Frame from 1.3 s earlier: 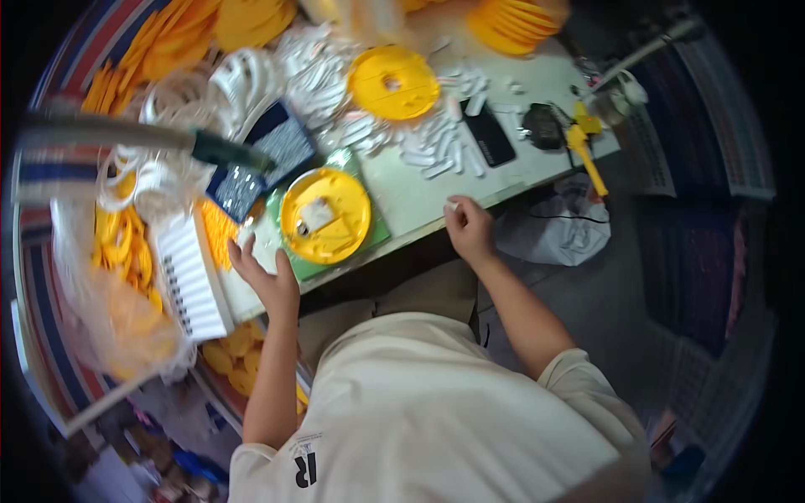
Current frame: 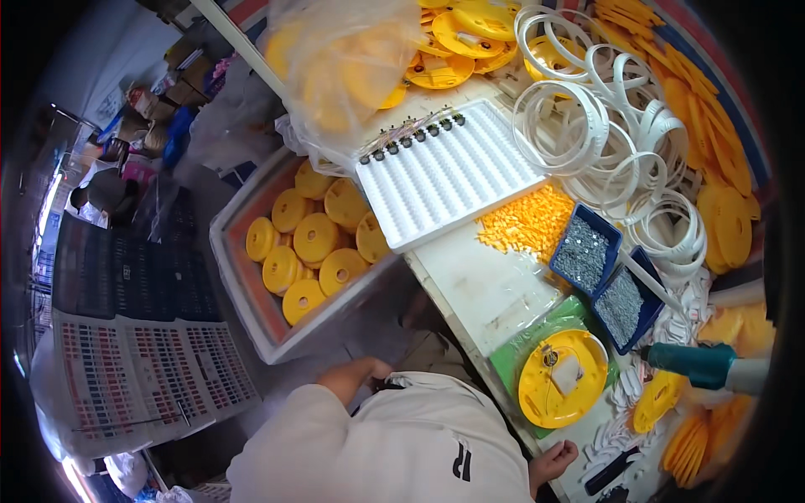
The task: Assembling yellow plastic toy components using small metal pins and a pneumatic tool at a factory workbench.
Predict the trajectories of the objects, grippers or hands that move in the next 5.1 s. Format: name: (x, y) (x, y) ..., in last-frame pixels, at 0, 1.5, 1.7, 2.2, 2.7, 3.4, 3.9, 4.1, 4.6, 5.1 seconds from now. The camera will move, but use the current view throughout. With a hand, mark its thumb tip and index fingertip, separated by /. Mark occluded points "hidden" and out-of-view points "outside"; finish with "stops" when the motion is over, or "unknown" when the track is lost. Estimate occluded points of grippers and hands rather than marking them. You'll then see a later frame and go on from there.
yellow disc cover with center hole: (731, 226) (731, 226) (724, 207) (755, 255) (625, 425) (496, 319) (509, 305) (514, 313) (562, 388) (565, 356)
white plastic ring: (657, 279) (657, 279) (657, 279) (657, 279) (657, 279) (659, 258) (685, 225) (723, 216) (595, 437) (558, 370)
left hand: (387, 378)/(390, 383) (471, 313)/(481, 307) (469, 319)/(479, 307) (469, 317)/(480, 305) (567, 375)/(598, 338) (454, 266)/(487, 262) (459, 252)/(493, 250) (466, 261)/(501, 261) (543, 311)/(549, 324) (534, 316)/(543, 293)
right hand: (560, 441)/(564, 440) (702, 296)/(710, 291) (713, 233)/(728, 223) (742, 274)/(757, 263) (639, 448)/(637, 403) (661, 279)/(670, 268) (704, 243)/(704, 238) (729, 262)/(728, 262) (563, 500)/(569, 494) (586, 407)/(601, 394)

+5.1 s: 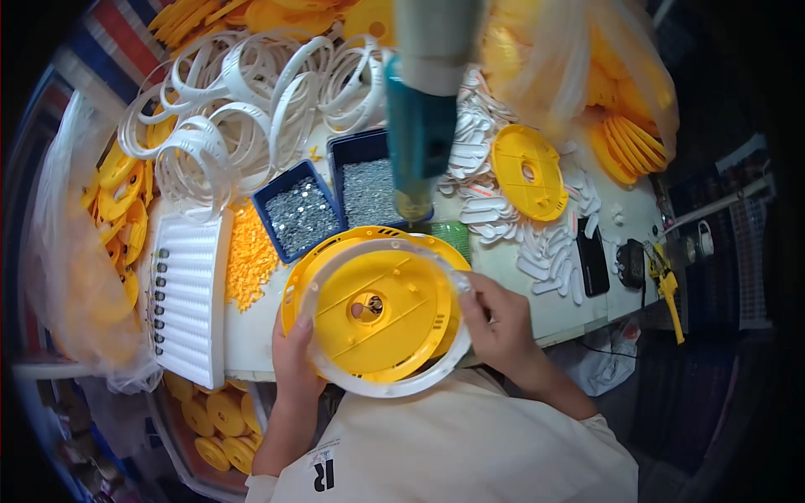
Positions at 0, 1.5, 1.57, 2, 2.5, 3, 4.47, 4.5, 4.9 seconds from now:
yellow round toy base with battery compartment: (450, 254) (450, 254) (450, 254) (450, 254) (450, 254) (450, 254) hidden hidden (403, 293)
yellow disc cover with center hole: (369, 306) (326, 284) (328, 281) (403, 304) (395, 328) (443, 303) (386, 301) (388, 301) (406, 332)
white plastic ring: (386, 317) (316, 292) (318, 289) (390, 307) (386, 337) hidden hidden hidden hidden
left hand: (302, 319)/(312, 282) (247, 284)/(257, 262) (253, 284)/(260, 264) (295, 298)/(302, 278) (301, 303)/(311, 289) (321, 311)/(316, 289) (371, 305)/(369, 283) (378, 304)/(372, 282) (385, 349)/(360, 309)
right hand: (462, 298)/(462, 271) (398, 348)/(384, 316) (399, 343)/(386, 309) (421, 284)/(420, 282) (427, 289)/(388, 294) (482, 325)/(482, 309) (433, 315)/(425, 292) (435, 313)/(426, 290) (459, 297)/(453, 269)

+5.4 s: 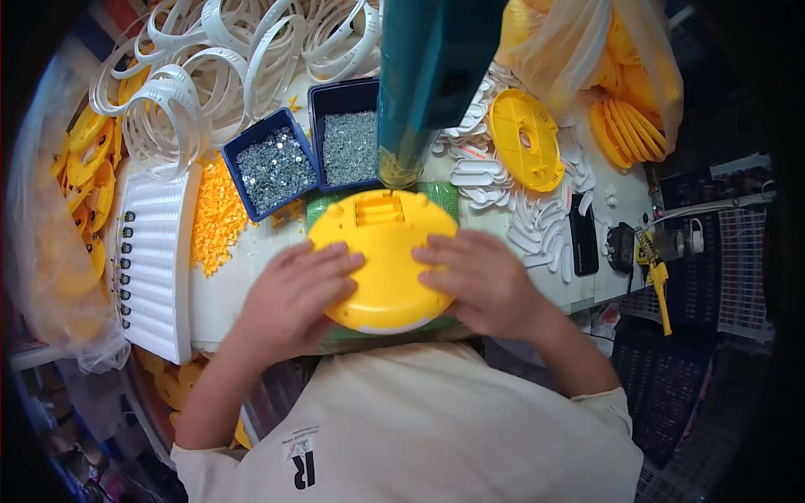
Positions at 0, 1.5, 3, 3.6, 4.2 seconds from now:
left hand: (342, 315)/(352, 285) (314, 152)/(316, 130) (349, 289)/(348, 282) (342, 208)/(344, 190) (349, 153)/(346, 147)
right hand: (440, 305)/(428, 276) (373, 146)/(376, 144) (427, 247)/(429, 238) (391, 135)/(389, 125) (435, 194)/(432, 183)

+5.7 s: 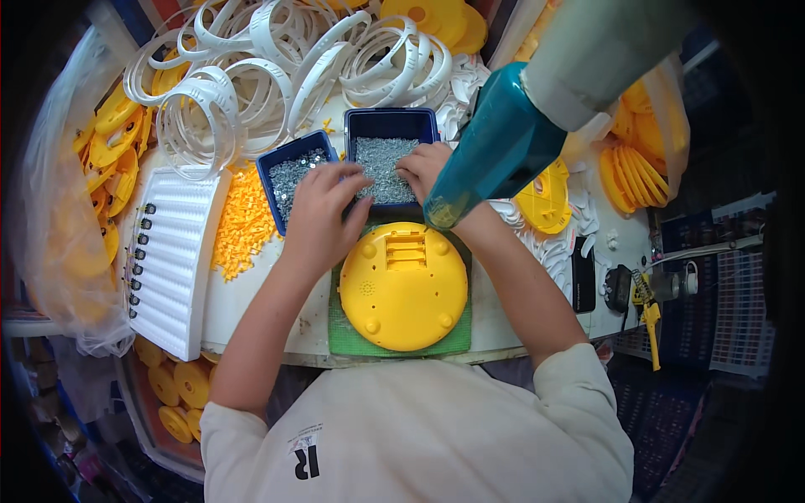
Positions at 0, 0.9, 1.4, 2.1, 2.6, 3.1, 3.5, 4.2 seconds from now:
left hand: (364, 205)/(369, 186) (361, 209)/(357, 203) (327, 277)/(326, 271) (337, 281)/(337, 276) (325, 285)/(336, 269) (382, 184)/(378, 176) (381, 184)/(374, 179) (359, 319)/(360, 311)
right hand: (402, 175)/(402, 172) (467, 279)/(467, 275) (475, 285)/(472, 273) (404, 177)/(409, 170) (424, 184)/(427, 178) (459, 326)/(464, 320) (440, 345)/(443, 338) (474, 271)/(483, 233)

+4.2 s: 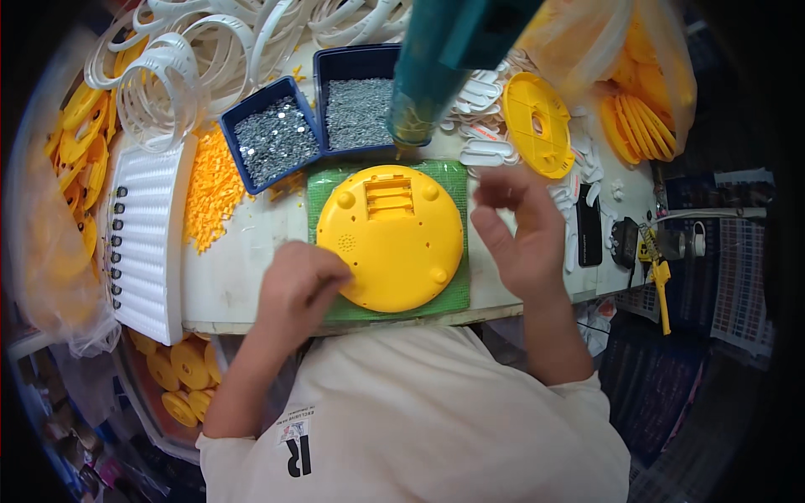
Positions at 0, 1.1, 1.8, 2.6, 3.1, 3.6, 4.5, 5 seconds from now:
teal hanging power screwdriver: (453, 57) (533, 200) (542, 221) (426, 271) (485, 220) (380, 181) (427, 116) (441, 119)
left hand: (342, 279)/(340, 271) (405, 212)/(383, 171) (418, 215)/(393, 168) (406, 189)/(404, 171) (383, 216)/(364, 169) (364, 237)/(316, 196) (380, 195)/(359, 163) (378, 197)/(360, 162)
right hand: (470, 217)/(478, 173) (578, 217)/(460, 161) (578, 231)/(443, 166) (409, 282)/(327, 254) (522, 253)/(355, 183) (395, 184)/(281, 184) (477, 98)/(348, 102) (491, 109)/(358, 97)

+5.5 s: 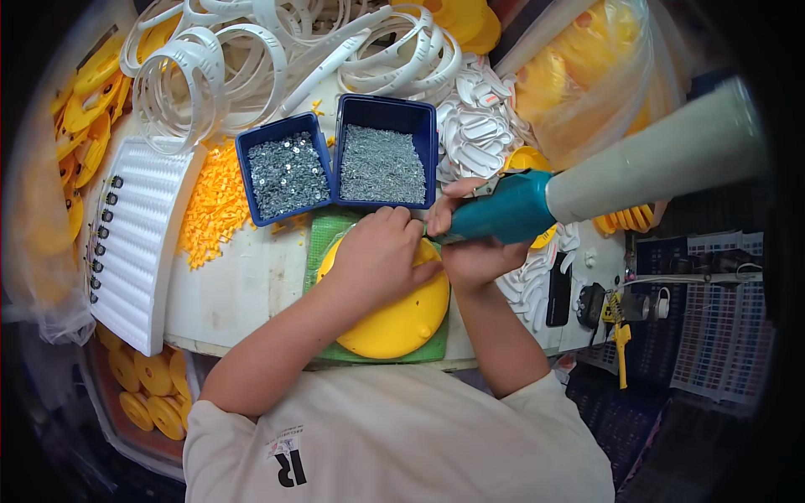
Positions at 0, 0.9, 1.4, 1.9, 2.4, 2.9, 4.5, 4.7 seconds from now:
teal hanging power screwdriver: (499, 210) (532, 298) (516, 296) (502, 381) (499, 372) (426, 373) (415, 334) (417, 319)
left hand: (432, 268)/(416, 233) (436, 312)/(442, 285) (439, 315)/(442, 283) (404, 345)/(416, 307) (399, 345)/(413, 306) (351, 345)/(366, 301) (350, 346)/(353, 315) (350, 347)/(353, 314)
right hand: (544, 227)/(455, 181) (563, 315)/(494, 256) (550, 317)/(479, 256) (511, 375)/(443, 354) (521, 373)/(442, 336) (376, 371)/(348, 352) (438, 333)/(345, 285) (459, 329)/(355, 279)

